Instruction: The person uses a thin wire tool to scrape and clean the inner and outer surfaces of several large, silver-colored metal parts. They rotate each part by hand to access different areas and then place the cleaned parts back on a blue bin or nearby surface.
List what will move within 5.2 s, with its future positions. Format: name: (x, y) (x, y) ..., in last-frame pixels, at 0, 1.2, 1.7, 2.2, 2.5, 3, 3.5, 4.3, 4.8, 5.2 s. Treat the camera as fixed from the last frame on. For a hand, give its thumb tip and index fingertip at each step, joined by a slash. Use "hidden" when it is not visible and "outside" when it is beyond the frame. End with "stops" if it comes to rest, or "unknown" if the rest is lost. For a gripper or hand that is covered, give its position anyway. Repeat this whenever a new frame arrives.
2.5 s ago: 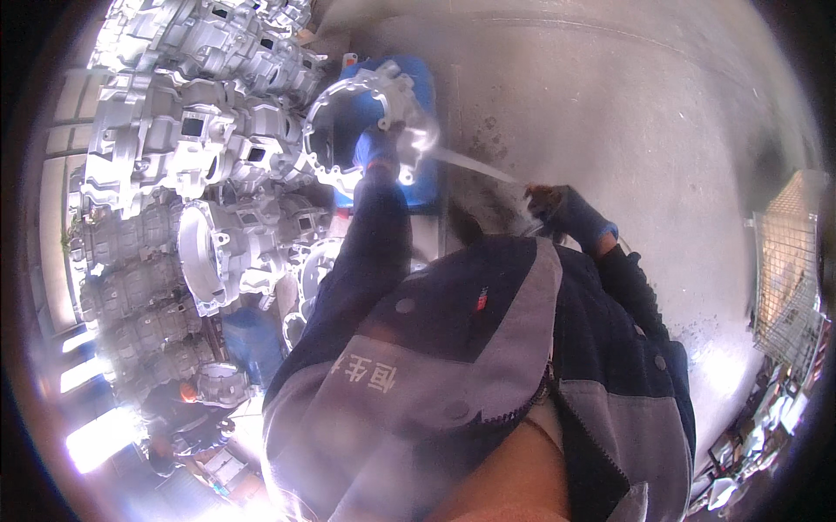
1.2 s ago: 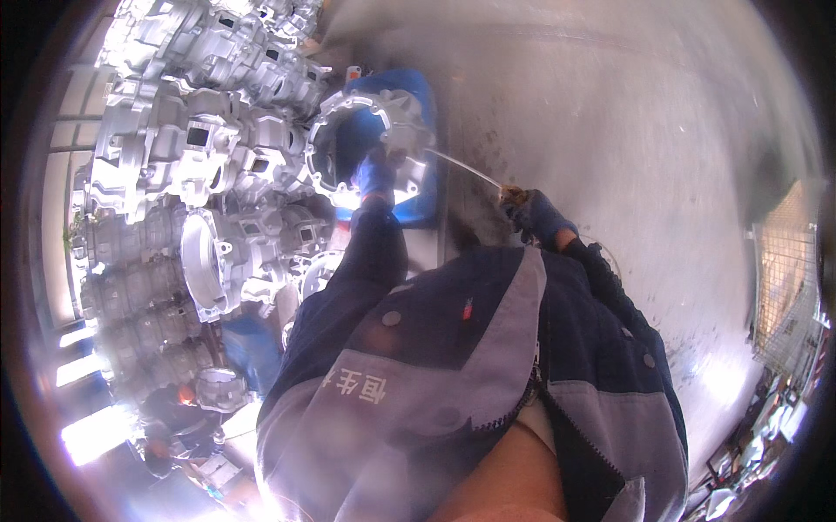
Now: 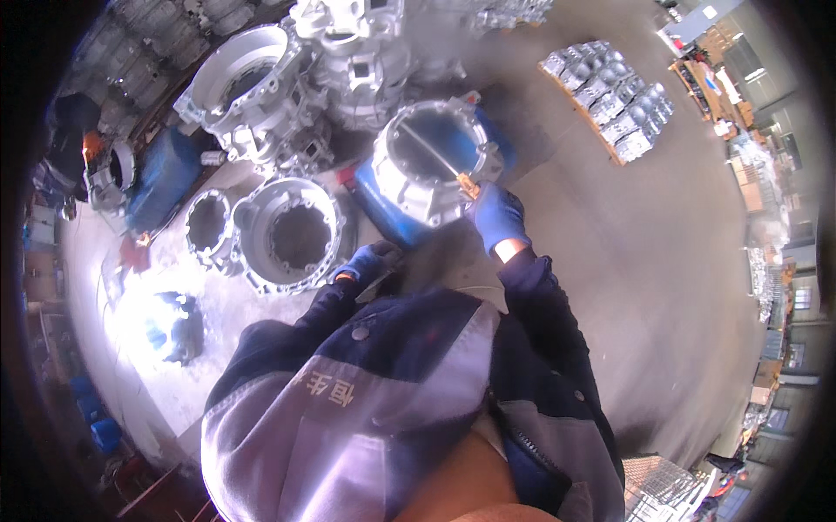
silver ring-shaped metal housing: (435, 159) (452, 152) (446, 122) (452, 130) (472, 130) (472, 133) (477, 135) stops
thin wire tool with orange handle: (466, 184) (527, 292) (481, 232) (504, 204) (494, 218) (525, 178) (532, 186) (538, 190) (530, 201) (537, 210)
left hand: (396, 252)/(399, 250) (451, 96)/(450, 83) (418, 82)/(430, 68) (441, 67)/(444, 54) (493, 102)/(501, 70) (485, 98)/(484, 79) (486, 90)/(484, 74) stops
right hand: (460, 197)/(477, 197) (513, 290)/(520, 279) (484, 237)/(480, 235) (501, 210)/(491, 210) (492, 216)/(488, 215) (514, 188)/(509, 190) (519, 194)/(520, 196) (517, 201)/(512, 196) (518, 208)/(514, 214) (529, 217)/(522, 223)

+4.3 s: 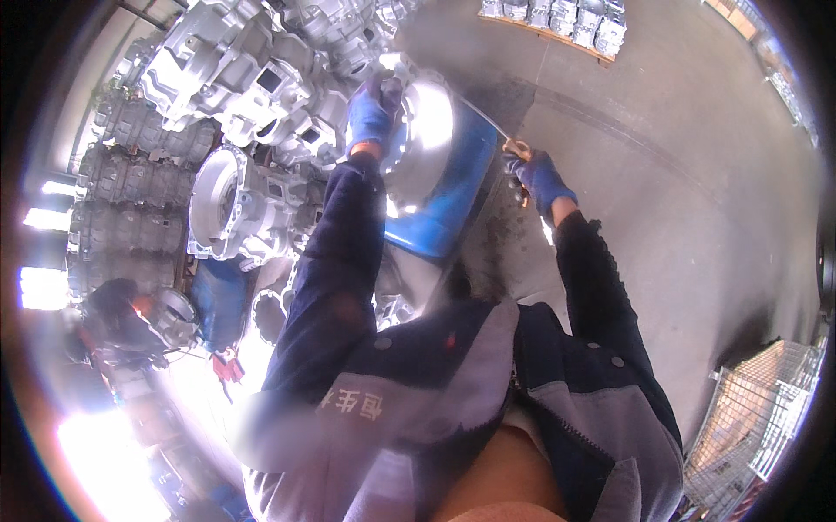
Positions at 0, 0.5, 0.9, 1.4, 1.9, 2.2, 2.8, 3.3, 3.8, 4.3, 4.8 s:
thin wire tool with orange handle: (516, 147) (517, 162) (524, 169) (528, 221) (517, 182) (524, 163) (519, 221) (511, 225) (507, 216) (524, 192) (511, 172)
left hand: (396, 83)/(390, 75) (396, 85)/(390, 76) (399, 88)/(393, 77) (400, 90)/(393, 80) (398, 94)/(393, 82) (399, 91)/(394, 78) (387, 79)/(390, 71) stops
right hand: (500, 171)/(496, 167) (507, 176)/(509, 182) (518, 181)/(518, 189) (521, 228)/(524, 217) (510, 188)/(511, 195) (513, 176)/(509, 177) (509, 248)/(501, 230) (510, 247)/(501, 231) (505, 229)/(503, 211) (505, 204)/(503, 193) (500, 185)/(500, 177)

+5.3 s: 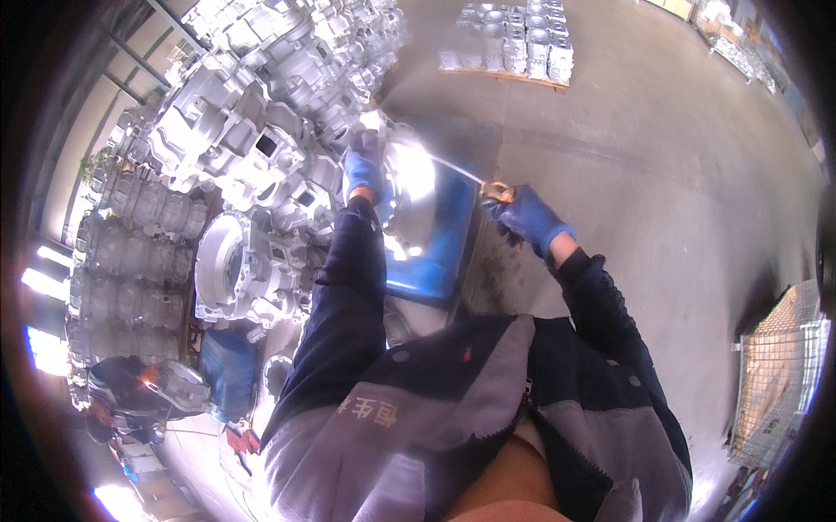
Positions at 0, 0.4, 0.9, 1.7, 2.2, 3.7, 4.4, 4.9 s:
thin wire tool with orange handle: (495, 191) (499, 186) (492, 177) (492, 168) (488, 170) (497, 198) (503, 201) (497, 206)
left hand: (368, 135)/(373, 136) (370, 135)/(373, 135) (379, 131)/(378, 130) (393, 139)/(377, 132) (393, 139)/(377, 132) (383, 143)/(372, 133) stops
right hand: (487, 209)/(482, 199) (486, 194)/(484, 198) (482, 190)/(476, 191) (482, 176)/(479, 176) (479, 180)/(476, 175) (486, 202)/(488, 206) (490, 208)/(490, 214) (487, 213)/(485, 218)

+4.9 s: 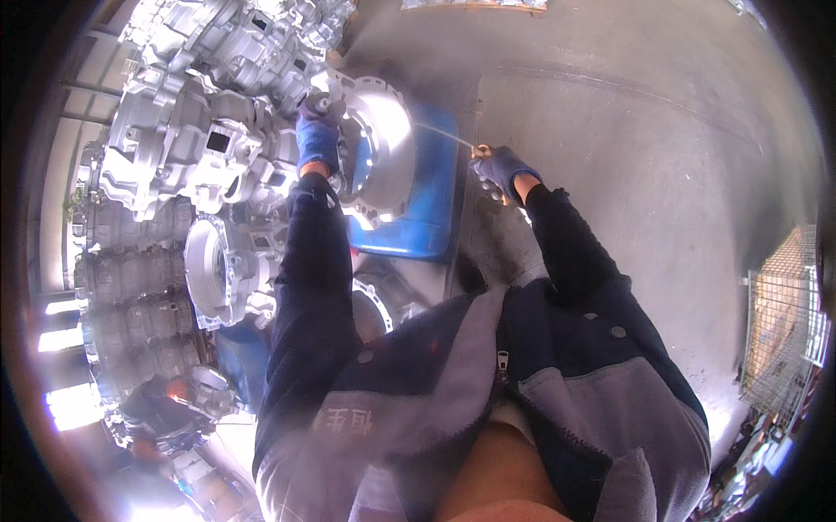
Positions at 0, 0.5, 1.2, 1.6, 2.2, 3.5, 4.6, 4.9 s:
thin wire tool with orange handle: (481, 153) (500, 224) (499, 232) (512, 188) (514, 182) (462, 149) (482, 150) (480, 152)
left hand: (341, 105)/(327, 96) (343, 100)/(325, 92) (345, 100)/(326, 91) (337, 104)/(331, 96) (331, 103)/(336, 97) (321, 104)/(317, 94) (329, 102)/(326, 97) (331, 98)/(333, 98)
right hand: (471, 161)/(470, 167) (496, 242)/(490, 236) (506, 251)/(497, 239) (502, 220)/(492, 208) (497, 210)/(492, 197) (449, 162)/(449, 158) (473, 166)/(468, 159) (471, 161)/(467, 153)

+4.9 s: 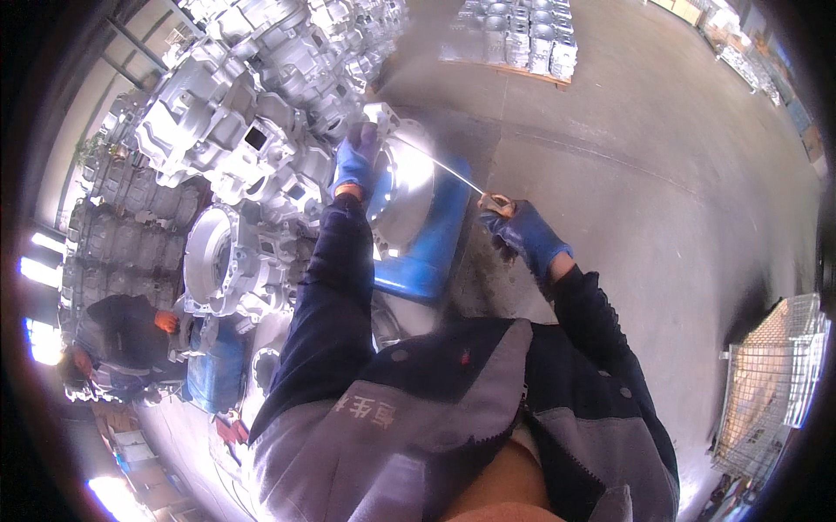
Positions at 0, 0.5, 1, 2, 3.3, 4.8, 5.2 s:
thin wire tool with orange handle: (495, 204) (495, 203) (492, 195) (497, 183) (502, 198) (496, 251) (484, 245)
left hand: (370, 128)/(371, 129) (369, 129)/(370, 130) (369, 131)/(368, 128) (389, 138)/(376, 133) (379, 143)/(370, 134) (377, 141)/(367, 131) (356, 138)/(355, 124)
right hand: (486, 210)/(483, 203) (482, 216)/(478, 213) (489, 210)/(482, 201) (488, 194)/(485, 188) (490, 207)/(487, 206) (492, 262)/(489, 263) (478, 258)/(470, 250)

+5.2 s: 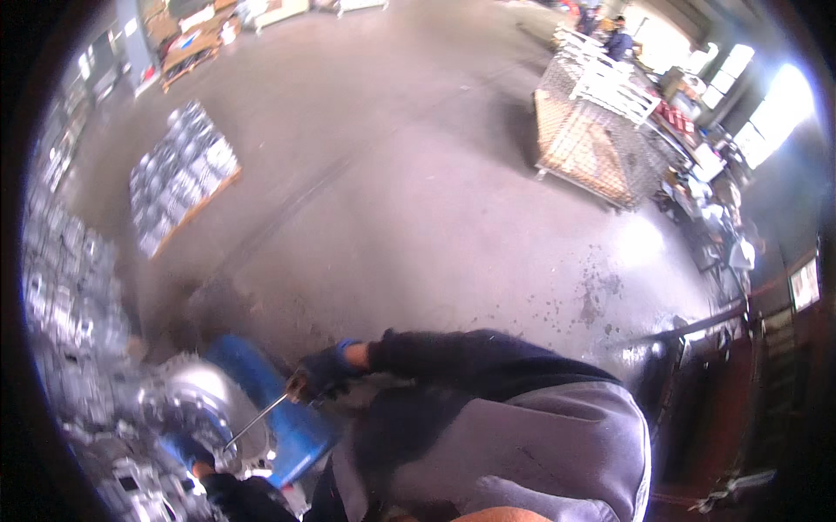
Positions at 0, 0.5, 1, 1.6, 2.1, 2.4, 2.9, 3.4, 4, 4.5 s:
silver ring-shaped metal housing: (212, 411) (213, 414) (207, 427) (204, 433) (209, 437) (218, 431) (239, 444) outside hidden hidden
thin wire tool with orange handle: (297, 386) (282, 390) (266, 351) (290, 352) (300, 344) (302, 300) (377, 276) (342, 324) (340, 347) (339, 361)
left hand: (160, 415)/(149, 405) (168, 408)/(155, 401) (169, 397)/(161, 395) (164, 399)/(156, 399) (157, 417)/(150, 412) (187, 419)/(181, 406) (222, 436)/(204, 421) outside unknown
right hand: (304, 400)/(296, 398) (290, 391)/(289, 387) (270, 365)/(269, 362) (294, 360)/(293, 357) (301, 353)/(313, 352) (313, 318)/(314, 320) (357, 311)/(361, 318) (337, 338)/(333, 346) (371, 362)/(353, 364) (349, 372)/(340, 374)

